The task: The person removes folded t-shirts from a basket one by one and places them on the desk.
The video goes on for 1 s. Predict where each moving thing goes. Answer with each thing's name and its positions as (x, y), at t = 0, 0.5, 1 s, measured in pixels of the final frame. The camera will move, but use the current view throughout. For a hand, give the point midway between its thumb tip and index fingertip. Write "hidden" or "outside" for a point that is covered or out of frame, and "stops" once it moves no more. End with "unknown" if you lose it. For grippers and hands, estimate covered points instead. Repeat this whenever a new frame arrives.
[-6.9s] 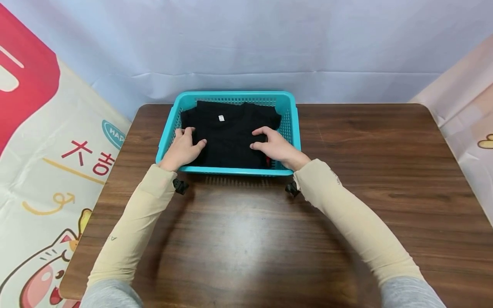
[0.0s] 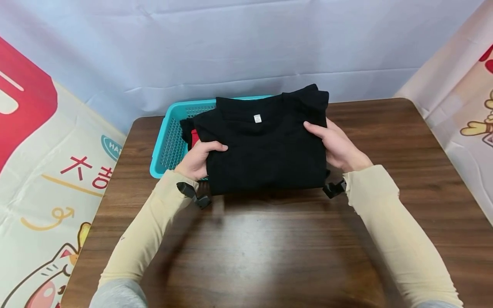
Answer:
plain black folded t-shirt: (264, 144) (285, 144) (297, 139)
left hand: (235, 143) (253, 134) (262, 129)
right hand: (308, 119) (332, 120) (345, 114)

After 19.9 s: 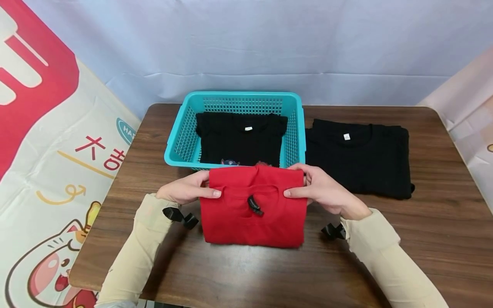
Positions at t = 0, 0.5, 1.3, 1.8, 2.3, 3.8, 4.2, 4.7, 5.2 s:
red folded t-shirt: (254, 206) (254, 213) (256, 218) stops
right hand: (290, 184) (289, 191) (291, 195) (291, 195) (291, 194) (292, 198) (292, 198) (293, 195) (306, 176)

